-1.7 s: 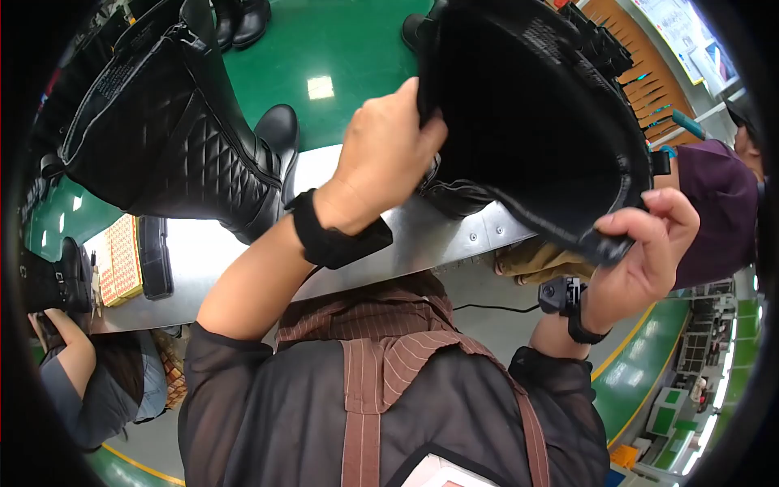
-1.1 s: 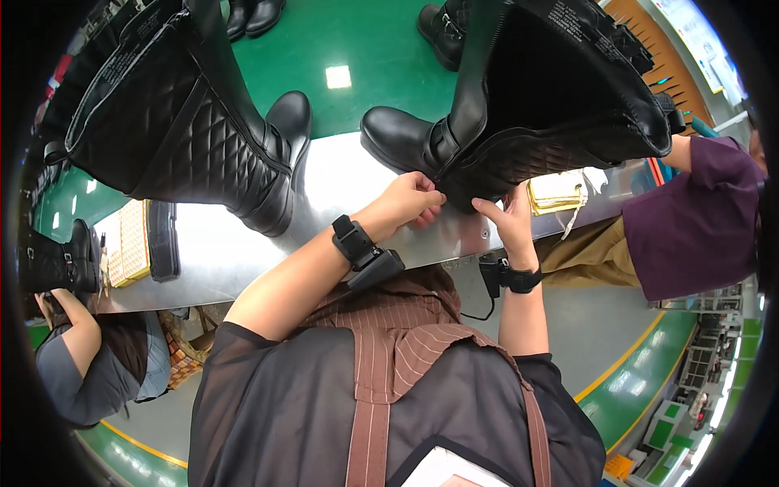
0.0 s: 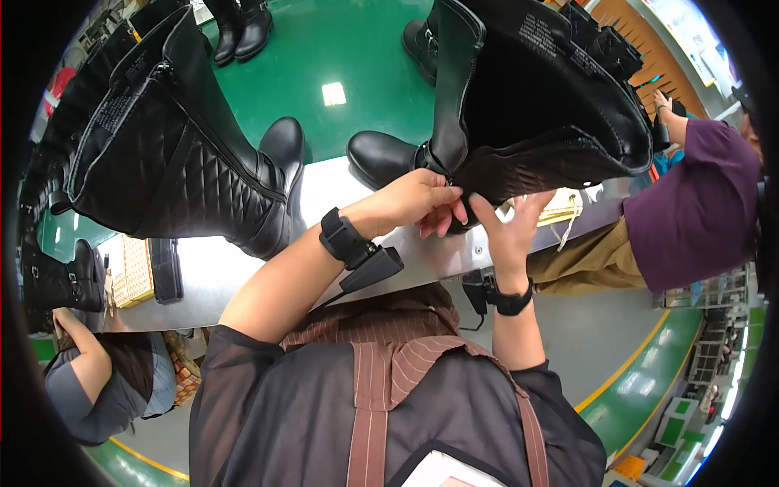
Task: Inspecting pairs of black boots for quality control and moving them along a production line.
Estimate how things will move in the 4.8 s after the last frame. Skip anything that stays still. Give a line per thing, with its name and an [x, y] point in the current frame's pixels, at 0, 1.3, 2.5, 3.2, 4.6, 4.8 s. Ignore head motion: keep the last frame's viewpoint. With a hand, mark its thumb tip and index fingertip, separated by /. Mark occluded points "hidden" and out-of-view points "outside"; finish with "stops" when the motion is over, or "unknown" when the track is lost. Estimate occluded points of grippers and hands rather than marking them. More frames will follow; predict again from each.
black quilted tall boot: [185, 168] [185, 168] [185, 168] [209, 165] [213, 164] [191, 167]
black quilted tall boot: [511, 134] [518, 137] [529, 116] [479, 150] [503, 170] [521, 170]
left hand: [459, 191]/[458, 221] [449, 168]/[438, 146] [573, 144]/[520, 232] [296, 253]/[262, 208] [286, 224]/[309, 188] [293, 222]/[293, 183]
right hand: [471, 194]/[528, 167] [469, 177]/[512, 158] [437, 211]/[456, 185] [426, 248]/[429, 209] [449, 232]/[431, 191] [435, 228]/[437, 187]

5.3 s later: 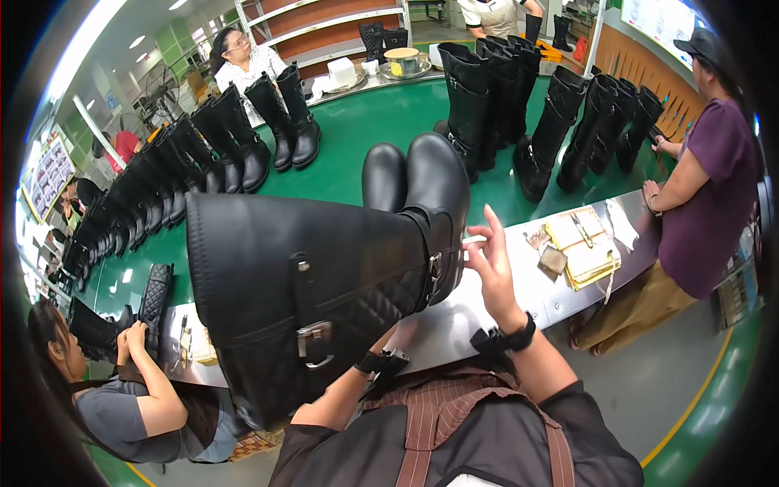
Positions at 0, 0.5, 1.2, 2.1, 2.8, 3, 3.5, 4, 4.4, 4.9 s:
black quilted tall boot: [382, 183] [549, 267] [400, 161] [387, 186] [397, 221] [406, 245] [489, 216] [486, 209] [478, 213] [500, 202]
black quilted tall boot: [341, 274] [487, 183] [519, 159] [477, 176] [475, 212] [493, 236] [536, 230] [534, 228] [519, 233] [536, 222]
left hand: [448, 281]/[433, 242] [404, 266]/[392, 225] [359, 261]/[394, 245] [355, 261]/[382, 245] [430, 292]/[421, 261] [430, 293]/[428, 267] [388, 265]/[418, 257] [399, 254]/[414, 240] [394, 251]/[411, 241] [385, 272]/[406, 235]
right hand: [461, 254]/[471, 215] [519, 229]/[490, 224] [515, 248]/[479, 242] [519, 245]/[495, 239] [491, 269]/[494, 231] [498, 296]/[491, 216] [532, 248]/[514, 235] [532, 241]/[516, 230] [525, 241]/[507, 230] [546, 237]/[515, 230]

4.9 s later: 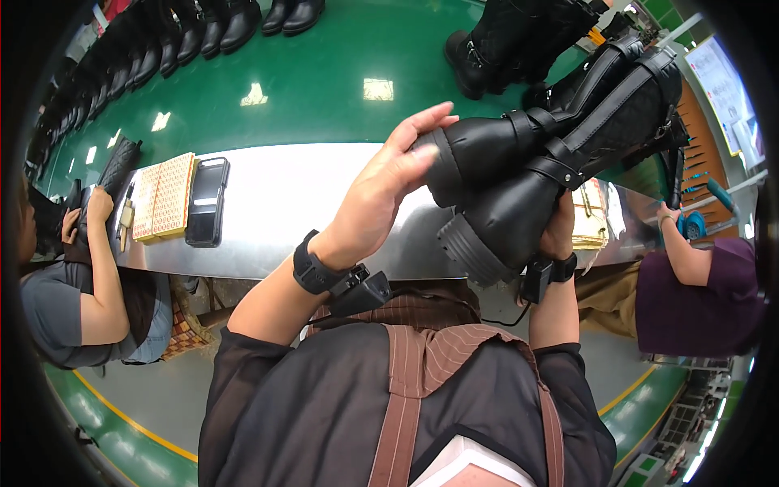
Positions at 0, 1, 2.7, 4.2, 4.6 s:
black quilted tall boot: [536, 128] [546, 147] outside stops
black quilted tall boot: [560, 164] [513, 239] outside outside outside
pair of black buckled boots: [502, 46] [502, 46] [502, 46] [416, 13] [302, 2]
left hand: [420, 138]/[446, 110] [449, 218]/[428, 179] outside [402, 7]/[380, 18] [282, 12]/[260, 20]
right hand: [566, 183]/[534, 163] [488, 189]/[507, 160] [491, 199]/[493, 195] [478, 187]/[476, 185] [477, 188]/[476, 187]

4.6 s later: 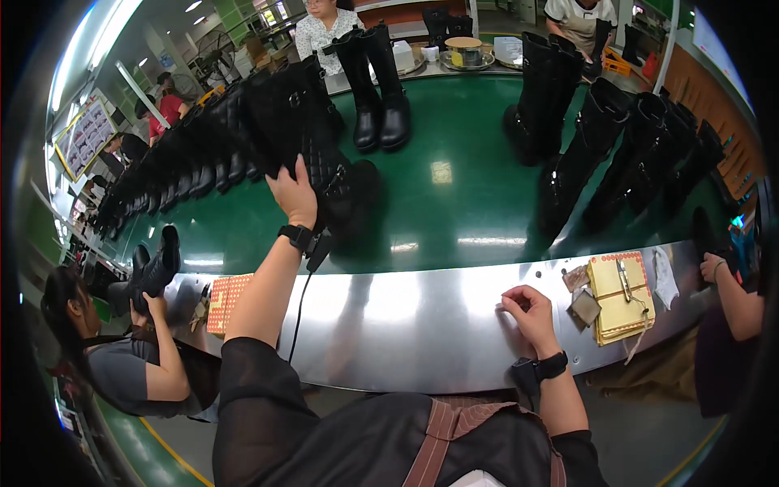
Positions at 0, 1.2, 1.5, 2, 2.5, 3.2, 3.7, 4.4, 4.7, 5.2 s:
pair of black buckled boots: [310, 152] [282, 158] stops
black quilted tall boot: [531, 100] [531, 100] [522, 104] [475, 205] [387, 360] [363, 291] [359, 265] [359, 265] [366, 267] [323, 282]
black quilted tall boot: [556, 100] [556, 100] [543, 105] [506, 204] [455, 281] [578, 273] [578, 273] [578, 273] [570, 276] [573, 282]
left hand: [301, 157]/[288, 163] [571, 77]/[561, 38] [551, 60]/[535, 53] [513, 65]/[499, 81] [489, 220]/[448, 231] [350, 276]/[330, 262] [361, 329]/[273, 258] [390, 345]/[360, 288] [405, 345]/[397, 315] [414, 333]/[411, 304]
right hand: [504, 300]/[505, 298] [495, 317]/[495, 311] [491, 316]/[492, 312] [507, 307]/[537, 268] [447, 289]/[479, 242] [573, 368]/[603, 356] [541, 348]/[596, 324] [542, 375]/[592, 358] [511, 351]/[541, 310] [502, 333]/[506, 305]

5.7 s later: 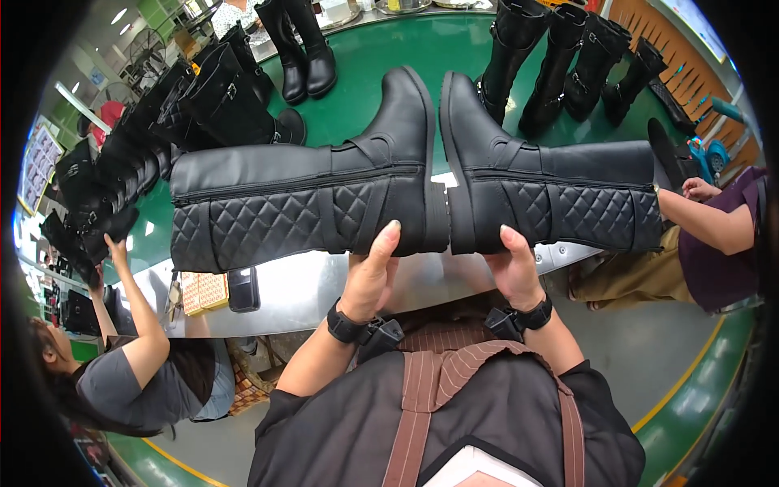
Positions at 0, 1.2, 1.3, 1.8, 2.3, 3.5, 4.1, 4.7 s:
black quilted tall boot: [316, 201] [285, 223] [307, 216] [388, 208] [415, 194] hidden [328, 101] [340, 146]
black quilted tall boot: [548, 195] [391, 191] [403, 185] [445, 187] [446, 109] [455, 90] [449, 80] [455, 124]
left hand: [390, 226]/[400, 201] [403, 255]/[387, 218] [399, 257]/[379, 218] [356, 173]/[402, 164] [349, 207]/[390, 196] unknown
right hand: [507, 228]/[477, 208] [490, 171]/[460, 164] [478, 175]/[446, 174] [265, 275]/[257, 297] [378, 238]/[355, 253] [517, 198]/[486, 188] [516, 209]/[486, 194] [524, 189]/[491, 179]

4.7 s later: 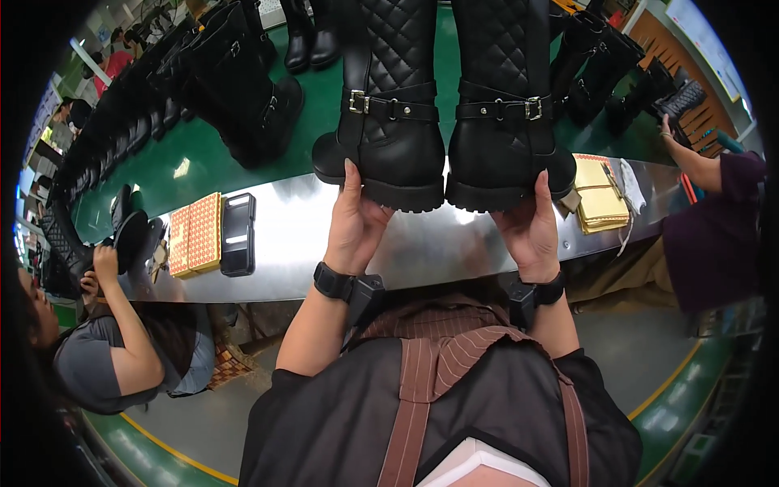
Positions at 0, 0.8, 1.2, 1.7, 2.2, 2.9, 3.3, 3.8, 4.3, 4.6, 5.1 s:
black quilted tall boot: [389, 97] [379, 61] [369, 76] [342, 36] hidden hidden [387, 127] [409, 136] [393, 143] [465, 134] [452, 129]
black quilted tall boot: [505, 97] [520, 43] [516, 67] [508, 135] [509, 121] [509, 121] [509, 121] [509, 121] [509, 121] [509, 121] hidden
small red round sticker: hidden hidden hidden hidden hidden hidden hidden outside outside [546, 14] [574, 33]
left hand: [344, 162]/[376, 150] [351, 183]/[374, 160] [341, 176]/[375, 162] [367, 179]/[401, 176] unknown
right hand: [546, 173]/[514, 161] [535, 196]/[509, 175] [519, 192]/[491, 175] [473, 203]/[479, 176] [578, 164]/[574, 161] [572, 165]/[572, 162] [594, 145]/[598, 147] outside outside outside [522, 245]/[579, 59]

